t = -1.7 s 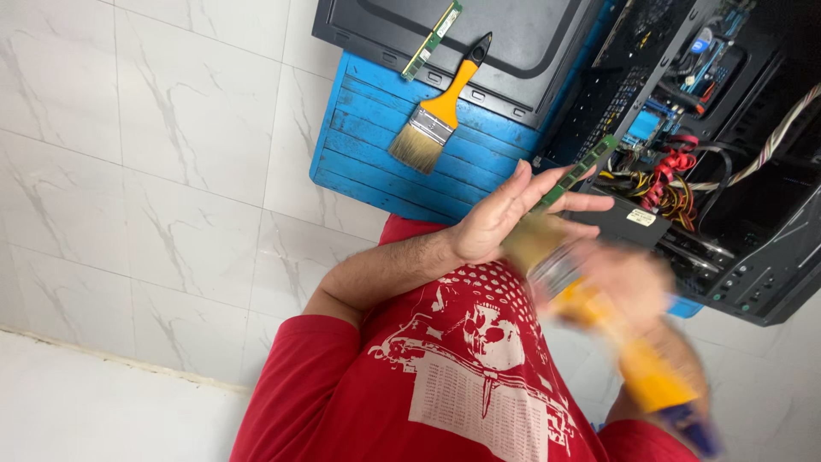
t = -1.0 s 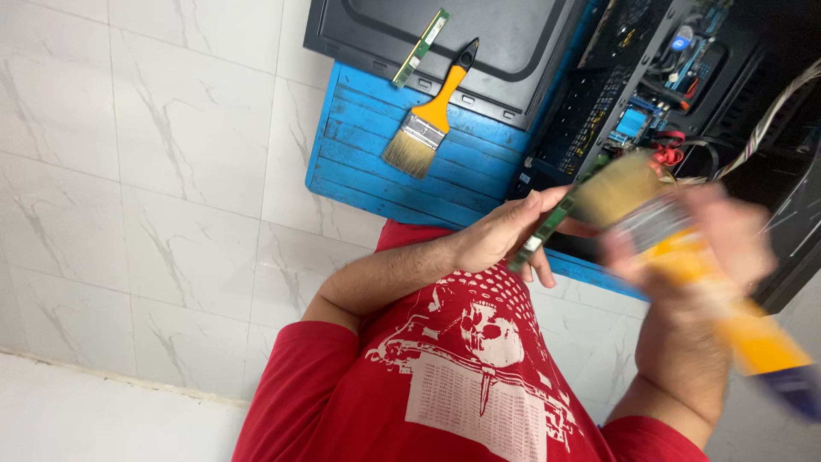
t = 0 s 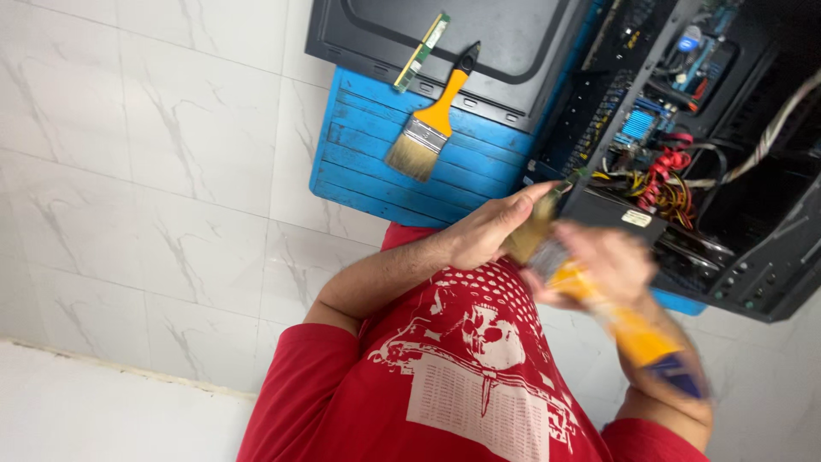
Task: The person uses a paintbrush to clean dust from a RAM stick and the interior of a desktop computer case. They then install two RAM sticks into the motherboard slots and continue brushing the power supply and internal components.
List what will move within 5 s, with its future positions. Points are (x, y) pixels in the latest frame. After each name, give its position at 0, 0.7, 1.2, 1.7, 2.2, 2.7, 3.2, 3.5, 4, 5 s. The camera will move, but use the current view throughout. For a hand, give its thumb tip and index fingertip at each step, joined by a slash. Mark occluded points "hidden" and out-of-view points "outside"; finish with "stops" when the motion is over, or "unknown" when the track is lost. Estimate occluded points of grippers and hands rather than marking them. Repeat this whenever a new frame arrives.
yellow paintbrush with blue tip: (605, 305) (632, 253) (818, 223) (661, 135) (653, 139) (643, 161) (655, 157) (656, 151) (670, 155) (650, 154)
green RAM stick: (554, 195) (430, 36) (413, 51) (393, 50) stops
left hand: (525, 192)/(557, 182) (432, 55)/(422, 27) (414, 64)/(394, 40) (524, 151)/(520, 121) (551, 184)/(544, 155) (555, 188)/(546, 160) stops
right hand: (547, 245)/(569, 212) (564, 261)/(586, 212) (776, 212)/(820, 195) (654, 145)/(656, 130) (654, 147)/(655, 140) (635, 165)/(631, 165) (641, 162)/(640, 156) (645, 154)/(636, 165) (663, 157)/(661, 151) (653, 155)/(651, 148)

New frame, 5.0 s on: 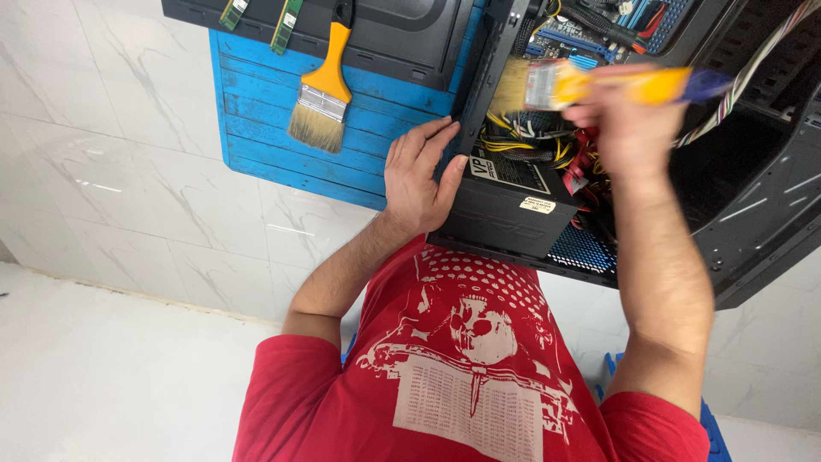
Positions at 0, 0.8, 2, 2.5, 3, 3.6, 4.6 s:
yellow paintbrush with blue tip: (609, 86) (644, 67) (624, 93) (613, 89) (626, 70) (647, 64) (760, 50)
left hand: (462, 157)/(455, 123) (465, 160)/(455, 126) (526, 56)/(530, 45) (523, 67)/(526, 60) (510, 80)/(502, 82) stops
right hand: (613, 88)/(612, 76) (631, 66)/(637, 49) (624, 70)/(617, 67) (600, 89)/(593, 86) (616, 85)/(622, 65) (646, 79)/(658, 63) (767, 49)/(774, 34)

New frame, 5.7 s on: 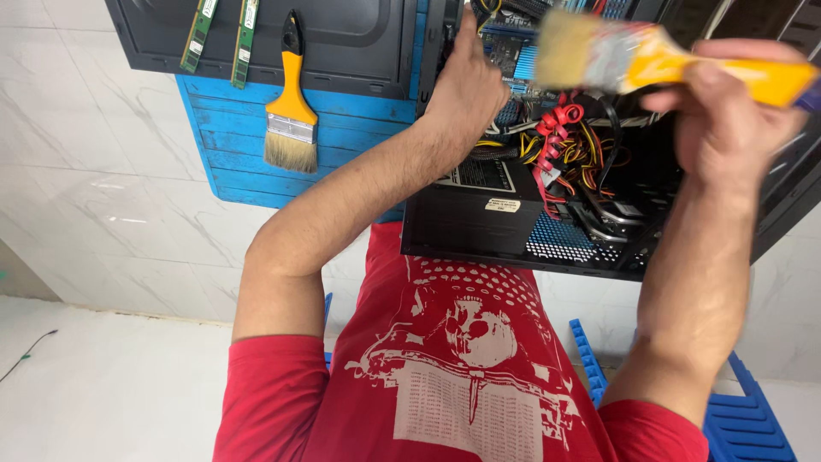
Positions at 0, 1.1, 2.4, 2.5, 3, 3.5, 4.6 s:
yellow paintbrush with blue tip: (680, 67) (588, 267) (662, 352) (590, 381) (585, 276) (450, 293) (485, 220)
left hand: (463, 101)/(461, 95) (495, 212)/(495, 190) (492, 225)/(500, 212) (484, 226)/(490, 216) (451, 229)/(466, 202) (436, 227)/(428, 228) (461, 214)/(479, 203)
right hand: (696, 67)/(707, 57) (587, 279)/(586, 257) (620, 373)/(632, 361) (571, 373)/(582, 362) (556, 281)/(571, 281) (443, 304)/(459, 289) (490, 216)/(508, 203)

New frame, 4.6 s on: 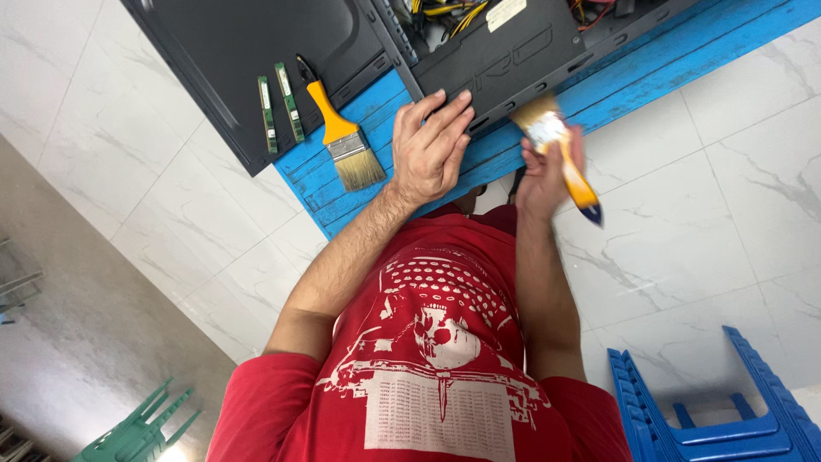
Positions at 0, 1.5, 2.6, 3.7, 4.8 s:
yellow paintbrush with blue tip: (562, 157) (711, 56) (683, 80) (714, 74) (749, 68)
left hand: (467, 131)/(471, 107) (655, 21)/outside (605, 44)/(624, 1) (481, 67)/(484, 25) (447, 55)/(404, 6)
right hand: (559, 146)/(578, 127) (725, 36)/(751, 14) (685, 76)/(708, 48) (737, 45)/(759, 14) (703, 71)/(733, 43)

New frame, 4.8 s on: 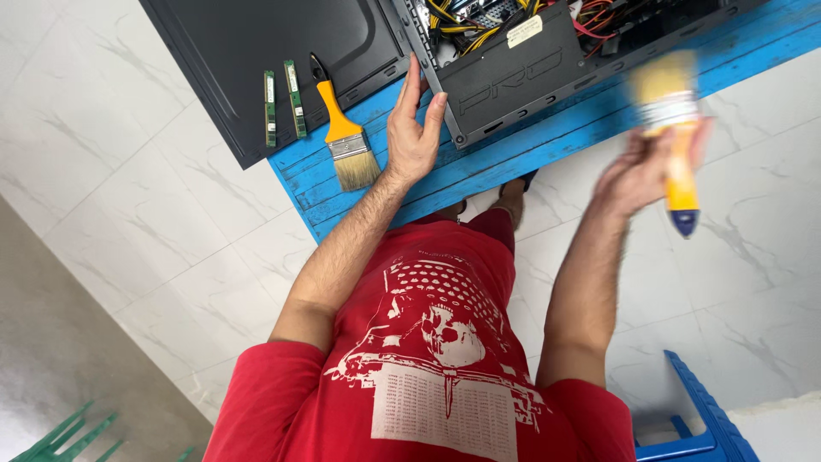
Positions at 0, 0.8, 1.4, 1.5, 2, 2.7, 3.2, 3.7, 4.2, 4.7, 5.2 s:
yellow paintbrush with blue tip: (677, 141) (550, 176) (584, 181) (764, 132) (591, 203) (456, 161) (474, 162) (444, 151) stops
green RAM stick: (295, 99) (295, 99) (295, 99) (295, 99) (295, 99) (295, 99) (366, 108) (418, 24) outside outside outside
left hand: (443, 96)/(412, 53) (448, 93)/(420, 49) (422, 97)/(403, 62) (416, 98)/(397, 64) (467, 149)/(436, 103) (360, 157)/(349, 151) (378, 143)/(377, 139) (370, 129)/(371, 95) outside outside outside
right hand: (644, 139)/(667, 121) (622, 131)/(631, 117) (654, 135)/(661, 105) (669, 124)/(673, 95) (545, 216)/(545, 181) (451, 166)/(463, 165) (475, 177)/(489, 167) (514, 70)/(505, 14) outside outside outside

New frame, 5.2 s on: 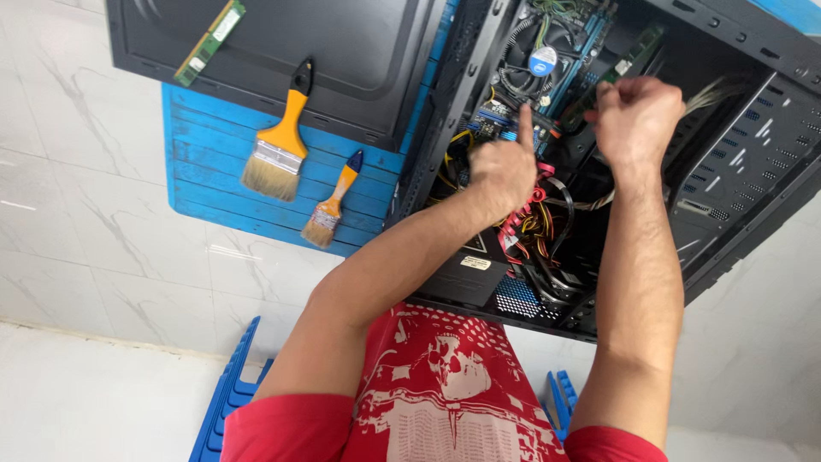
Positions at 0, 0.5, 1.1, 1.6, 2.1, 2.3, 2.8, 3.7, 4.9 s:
green RAM stick: (618, 74) (597, 67) (596, 43) (590, 42) (590, 39) (588, 41) (585, 40) (586, 43) (581, 60)
left hand: (520, 177)/(517, 105) (516, 157)/(531, 98) (517, 183)/(526, 116) stops
right hand: (606, 84)/(609, 92) (594, 65)/(595, 75) (579, 72)/(584, 75) (578, 74)/(580, 78) (576, 73)/(577, 78) (573, 72)/(575, 78) (571, 74)/(574, 77) (567, 83)/(571, 74) (545, 124)/(608, 9)

